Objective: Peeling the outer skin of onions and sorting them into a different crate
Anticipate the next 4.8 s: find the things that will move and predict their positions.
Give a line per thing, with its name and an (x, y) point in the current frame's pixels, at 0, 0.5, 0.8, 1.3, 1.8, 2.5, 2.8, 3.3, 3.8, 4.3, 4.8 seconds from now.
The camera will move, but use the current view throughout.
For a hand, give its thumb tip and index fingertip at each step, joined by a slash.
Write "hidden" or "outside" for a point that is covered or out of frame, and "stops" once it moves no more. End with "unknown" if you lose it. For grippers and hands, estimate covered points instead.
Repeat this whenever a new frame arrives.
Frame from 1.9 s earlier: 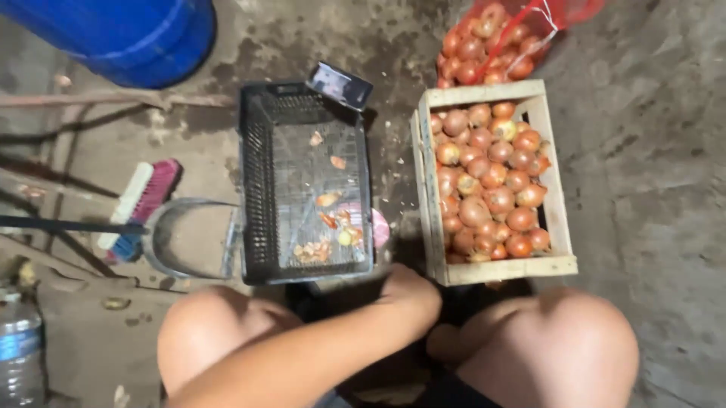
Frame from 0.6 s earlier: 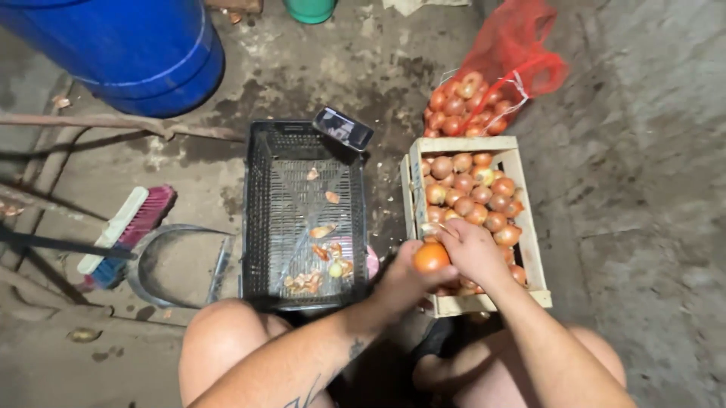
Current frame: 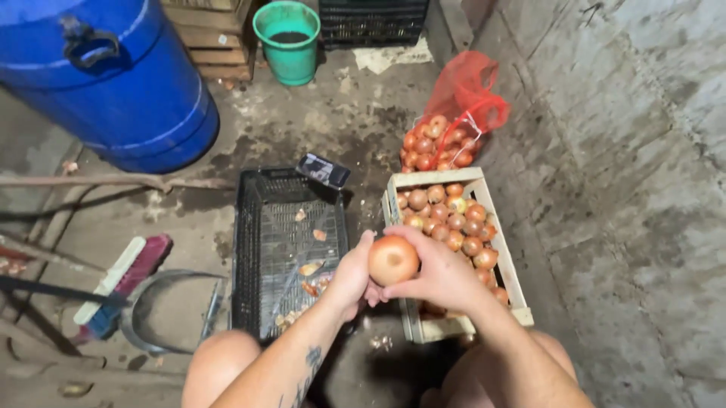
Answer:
large brown onion: (392, 260) (412, 268) (425, 256) (432, 259) (447, 254) (416, 291) (419, 274) (421, 257) (417, 261) (413, 263) (412, 267)
left hand: (368, 235)/(383, 255) (397, 247)/(402, 251) (418, 248)/(426, 264) (418, 264)/(423, 248) (422, 282)/(421, 289) (398, 255)/(428, 274) (409, 269)/(412, 256) (401, 259)/(399, 241) (399, 265)/(391, 267) (392, 267)/(389, 267) (383, 250)/(386, 254)
right hand: (388, 299)/(386, 234) (405, 295)/(406, 253) (428, 280)/(423, 239) (416, 290)/(429, 239) (436, 277)/(447, 231) (406, 331)/(413, 252) (401, 304)/(422, 250) (415, 294)/(427, 233) (413, 299)/(422, 236) (406, 294)/(417, 241) (410, 300)/(417, 244)

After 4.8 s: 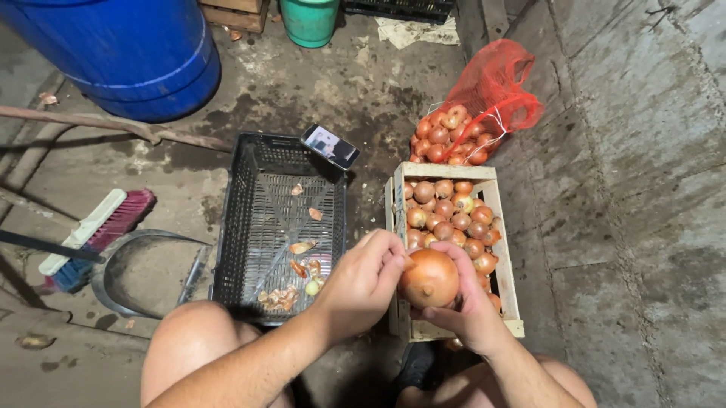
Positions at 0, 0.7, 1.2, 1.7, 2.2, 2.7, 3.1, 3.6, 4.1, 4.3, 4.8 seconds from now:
large brown onion: (429, 279) (450, 283) (449, 272) (440, 278) (440, 285) (438, 290) (438, 290) (422, 286) (394, 291) (390, 286) (395, 265)
left hand: (401, 258)/(402, 261) (385, 257)/(381, 269) (435, 294)/(441, 274) (421, 281)/(427, 264) (422, 289)/(422, 279) (426, 287)/(415, 287) (419, 287)/(422, 279) (426, 301)/(426, 274) (381, 248)/(407, 271) (384, 276)/(386, 274) (359, 250)/(401, 313)
right hand: (420, 314)/(434, 250) (454, 319)/(450, 254) (452, 296)/(443, 240) (439, 302)/(431, 244) (443, 298)/(419, 252) (442, 298)/(415, 259) (442, 300)/(417, 258) (437, 284)/(413, 261) (391, 286)/(384, 251) (405, 255)/(389, 255) (383, 301)/(399, 229)

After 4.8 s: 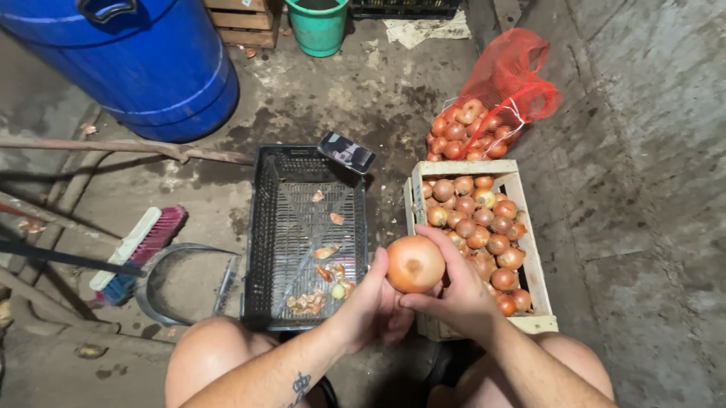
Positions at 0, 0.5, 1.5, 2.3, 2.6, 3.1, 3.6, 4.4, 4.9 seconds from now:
large brown onion: (415, 264) (436, 266) (432, 272) (472, 257) (449, 270) (447, 272) (443, 273) (439, 273) (439, 268)
left hand: (380, 251)/(425, 312) (421, 278)/(410, 258) (393, 260)/(393, 265) (425, 285)/(432, 269) (435, 283)/(447, 242) (431, 284)/(431, 253) (415, 274)/(416, 284) (414, 276)/(411, 282) (413, 273)/(407, 277)
right hand: (405, 300)/(418, 229) (417, 298)/(439, 236) (415, 302)/(443, 247) (467, 286)/(477, 229) (446, 302)/(453, 240) (436, 303)/(451, 244) (435, 303)/(448, 245) (434, 299)/(441, 248) (428, 298)/(446, 245)

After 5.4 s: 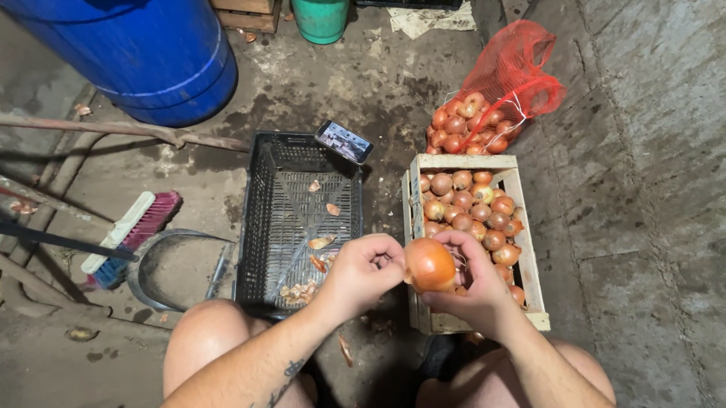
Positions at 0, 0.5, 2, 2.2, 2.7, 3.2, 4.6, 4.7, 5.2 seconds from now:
large brown onion: (429, 265) (435, 259) (433, 265) (431, 267) (429, 267) (423, 272) (434, 269) (434, 269) (456, 260)
left hand: (400, 268)/(402, 272) (401, 264)/(397, 265) (419, 276)/(418, 232) (417, 280)/(419, 240) (406, 284)/(418, 244) (399, 281)/(415, 254) (407, 273)/(399, 278) (399, 270)/(392, 273) (394, 249)/(394, 245)
right hand: (420, 298)/(435, 243) (434, 295)/(448, 237) (423, 294)/(440, 236) (421, 297)/(437, 240) (416, 293)/(432, 240) (413, 296)/(428, 247) (420, 298)/(441, 242) (420, 299)/(440, 243) (460, 293)/(462, 227)

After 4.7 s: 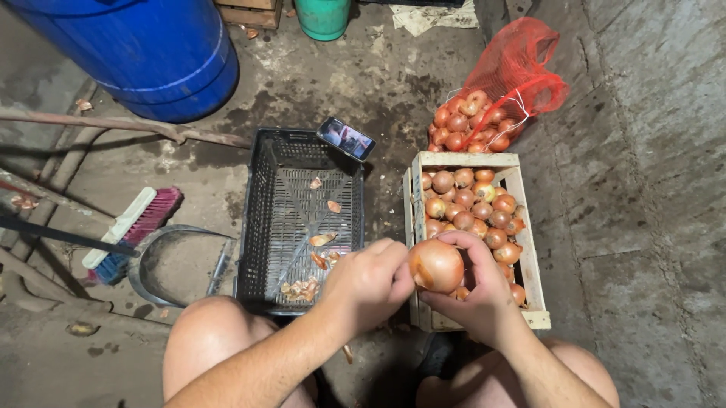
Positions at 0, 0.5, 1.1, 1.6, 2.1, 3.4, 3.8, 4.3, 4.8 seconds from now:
large brown onion: (436, 266) (458, 257) (500, 238) (447, 256) (456, 270) (440, 256) (440, 256) (432, 273) (434, 274)
left hand: (400, 266)/(393, 270) (396, 245)/(395, 242) (416, 266)/(418, 273) (446, 295)/(435, 244) (423, 282)/(433, 291) (429, 285)/(422, 236) (404, 254)/(417, 227) (404, 269)/(421, 237) (406, 271)/(413, 254)
right hand: (421, 296)/(442, 240) (462, 291)/(464, 225) (531, 227)/(492, 217) (459, 272)/(452, 230) (440, 301)/(454, 244) (435, 294)/(462, 231) (434, 291)/(456, 231) (436, 305)/(433, 243) (430, 304)/(435, 245)

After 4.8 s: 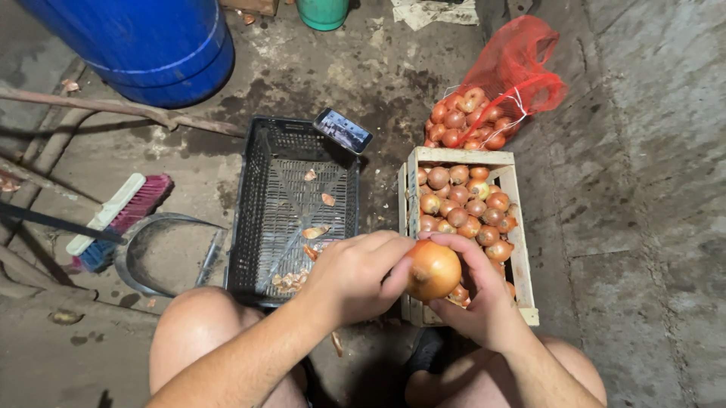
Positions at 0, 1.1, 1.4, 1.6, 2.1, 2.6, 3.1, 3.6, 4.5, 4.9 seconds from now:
large brown onion: (432, 270) (419, 283) (423, 252) (433, 267) (453, 265) (461, 259) (477, 252) (459, 272) (464, 253) (442, 267)
left hand: (405, 266)/(412, 250) (384, 232)/(385, 232) (417, 266)/(407, 232) (427, 276)/(420, 248) (421, 279)/(414, 268) (397, 255)/(389, 263) (400, 294)/(385, 300) (414, 267)/(425, 265) (437, 276)/(428, 256) (419, 269)/(436, 222)
right hand: (427, 300)/(434, 241) (432, 314)/(423, 259) (435, 288)/(447, 224) (430, 285)/(428, 236) (435, 288)/(447, 237) (446, 287)/(457, 231) (472, 285)/(482, 227) (467, 295)/(454, 243) (491, 255)/(464, 234) (462, 259)/(431, 231)

